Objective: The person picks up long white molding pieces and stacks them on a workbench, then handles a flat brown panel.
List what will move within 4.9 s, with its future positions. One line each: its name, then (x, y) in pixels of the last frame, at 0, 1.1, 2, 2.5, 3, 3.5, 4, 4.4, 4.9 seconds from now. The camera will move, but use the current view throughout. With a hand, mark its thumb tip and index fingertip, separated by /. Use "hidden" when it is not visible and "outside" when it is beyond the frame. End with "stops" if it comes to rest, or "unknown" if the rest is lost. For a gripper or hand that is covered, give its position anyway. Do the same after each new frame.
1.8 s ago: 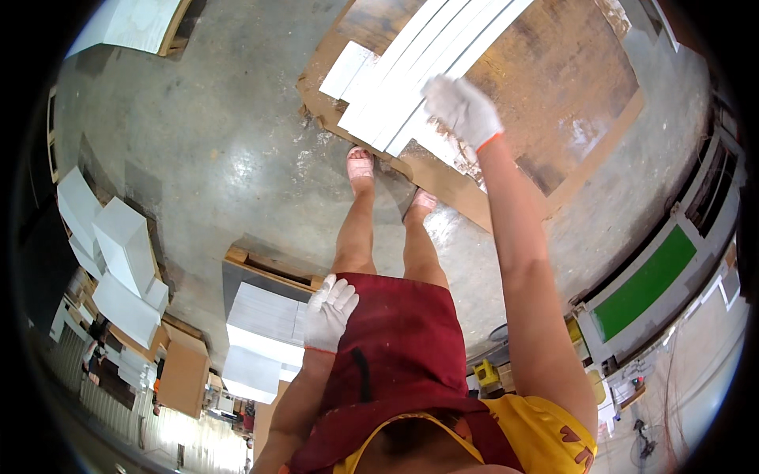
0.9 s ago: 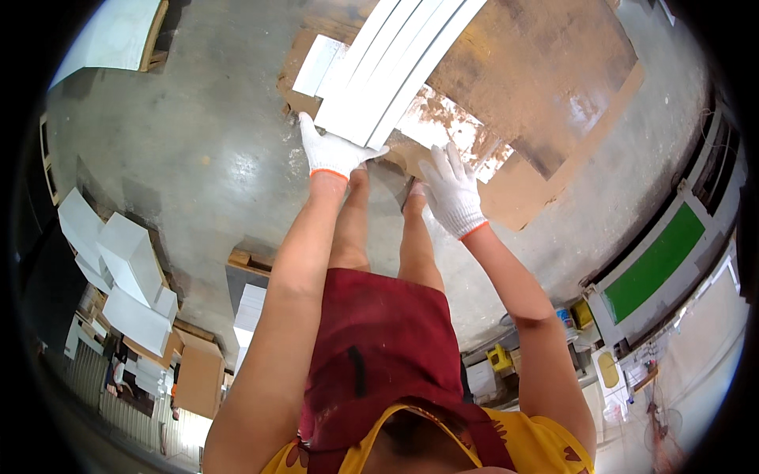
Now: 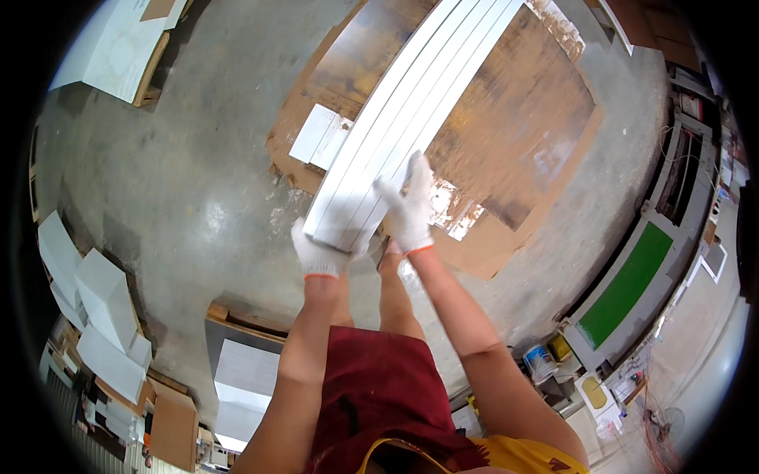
bundle of long white molding strips: (401, 109) (366, 150) (351, 195) (331, 97) (331, 80) (340, 89) (337, 81) (333, 51) (334, 65)
left hand: (306, 214)/(333, 200) (250, 267)/(276, 253) (199, 310)/(216, 292) (156, 144)/(182, 137) (171, 113)/(196, 117) (156, 145)/(180, 142) (134, 144)/(158, 139) (137, 121)/(163, 118) (183, 158)/(212, 155)
right hand: (382, 186)/(419, 157) outside/(486, 3) (489, 62)/(502, 74) (517, 35)/(539, 60) (508, 21)/(531, 52) (512, 42)/(512, 52) (548, 39)/(541, 45) outside outside

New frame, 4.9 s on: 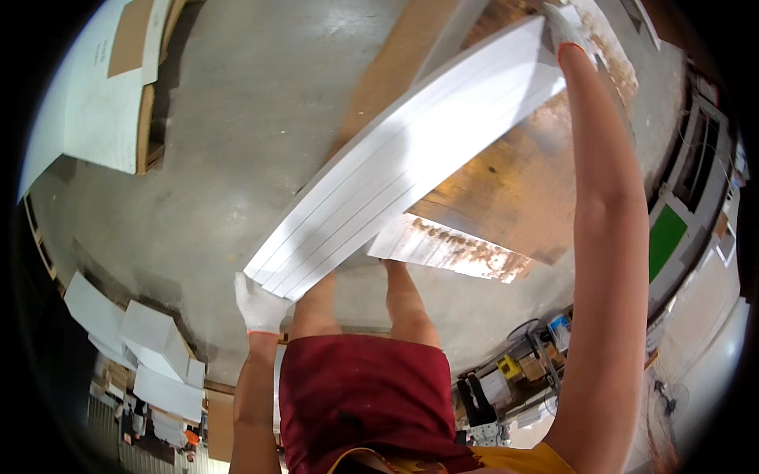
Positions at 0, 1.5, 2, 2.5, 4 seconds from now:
left hand: (241, 270)/(268, 251) (235, 262)/(267, 247) (243, 254)/(278, 241) (246, 257)/(276, 244) (258, 151)/(221, 124)
right hand: (542, 1)/outside outside/(552, 3) outside/(560, 1) (548, 8)/(587, 21) outside

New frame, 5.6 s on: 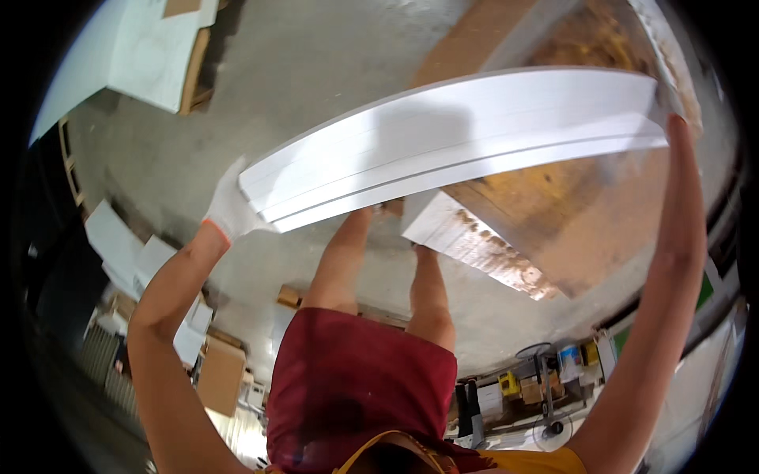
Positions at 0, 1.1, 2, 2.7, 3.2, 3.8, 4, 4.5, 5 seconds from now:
bundle of long white molding strips: (445, 136) (472, 230) (445, 170) (447, 210) (423, 361) (466, 435) (459, 442) (487, 459) (517, 442)
left hand: (259, 149)/(294, 156) (249, 266)/(274, 260) (228, 194)/(256, 191) (216, 250)/(239, 237) (192, 372)/(194, 356) outside outside outside outside/(542, 469)
right hand: (681, 84)/(671, 76) (668, 141)/(657, 144) (641, 99)/(642, 118) (642, 135)/(632, 134) (583, 342)/(577, 326) (532, 413)/(528, 404) (507, 429)/(505, 418) (501, 430)/(503, 420) (523, 433)/(524, 423)

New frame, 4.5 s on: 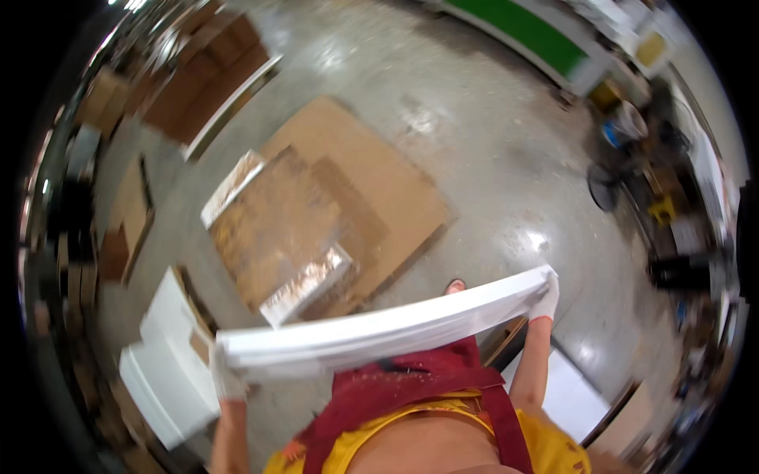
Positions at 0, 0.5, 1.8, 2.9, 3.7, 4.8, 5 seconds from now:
bundle of long white molding strips: (391, 334) (489, 257) (572, 53) (598, 3) outside stops
left hand: (217, 344)/(228, 335) (314, 271)/(318, 274) (474, 101)/(469, 109) (561, 1)/(567, 7) outside/(586, 8) (503, 75)/(506, 78) (508, 73)/(511, 76)
right hand: (552, 274)/(542, 270) (610, 214)/(600, 215) (590, 45)/(587, 49) outside/(611, 0) outside/(609, 1) (585, 2)/outside (585, 2)/outside

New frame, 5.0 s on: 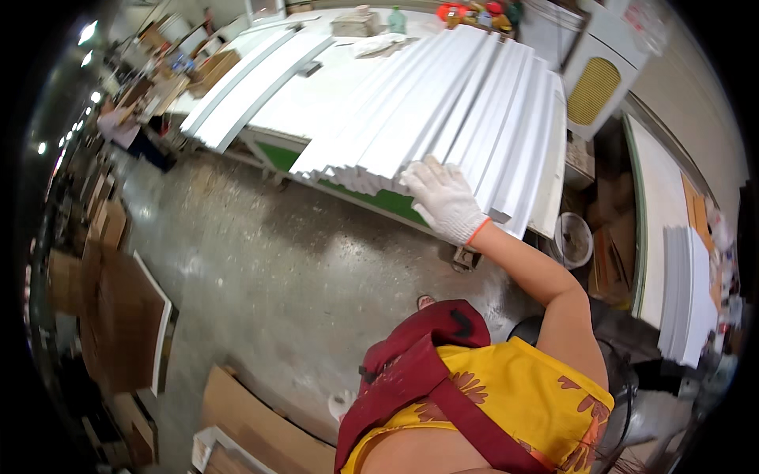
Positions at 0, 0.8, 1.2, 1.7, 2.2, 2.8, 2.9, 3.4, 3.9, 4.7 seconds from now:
flat stained brown panel: (231, 463) (231, 463) (231, 463) (231, 463) (231, 463) (231, 463) (231, 463) (243, 473) (248, 473) (247, 461)
left hand: (330, 393)/(335, 395) (368, 437)/(370, 431) (352, 442)/(355, 437) (349, 444)/(350, 443) (407, 455)/(410, 450) outside outside (318, 472)/(330, 465) (306, 470)/(312, 461) (328, 473)/(328, 466)
right hand: (424, 203)/(413, 178) (349, 274)/(332, 254) (345, 325)/(338, 316) (354, 284)/(358, 281) (229, 347)/(229, 344) (260, 438)/(270, 433) (254, 440)/(265, 437) (244, 456)/(252, 453) (251, 461)/(251, 461) (252, 435)/(253, 435)

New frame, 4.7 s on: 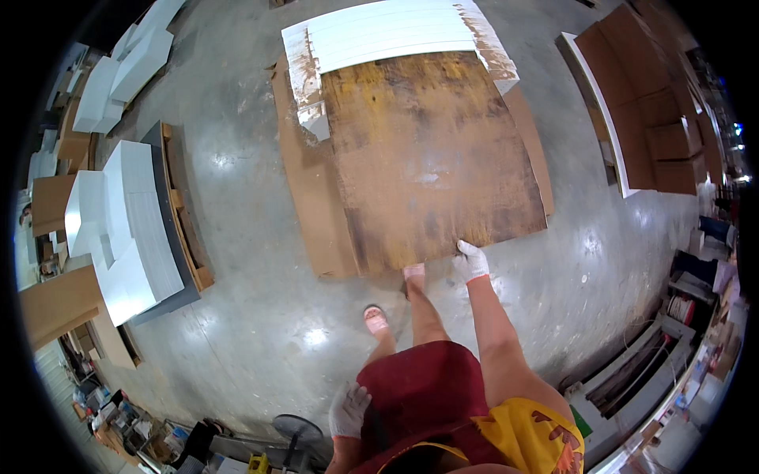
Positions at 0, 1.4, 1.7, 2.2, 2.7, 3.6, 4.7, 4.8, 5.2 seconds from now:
flat stained brown panel: (429, 154) (570, 362) (564, 348) (566, 367) (553, 368) (543, 388) (533, 403) stops
left hand: (341, 392)/(349, 384) (368, 426)/(367, 417) (369, 427)/(371, 421) (364, 426)/(366, 417) (362, 425)/(366, 416) (365, 424)/(366, 414) (369, 424)/(370, 414) (366, 424)/(367, 413) (373, 422)/(375, 413)
right hand: (462, 245)/(458, 233) (564, 352)/(563, 350) (563, 337)/(564, 336) (570, 357)/(575, 356) (541, 362)/(544, 363) (524, 385)/(524, 386) (506, 407)/(506, 407) stops

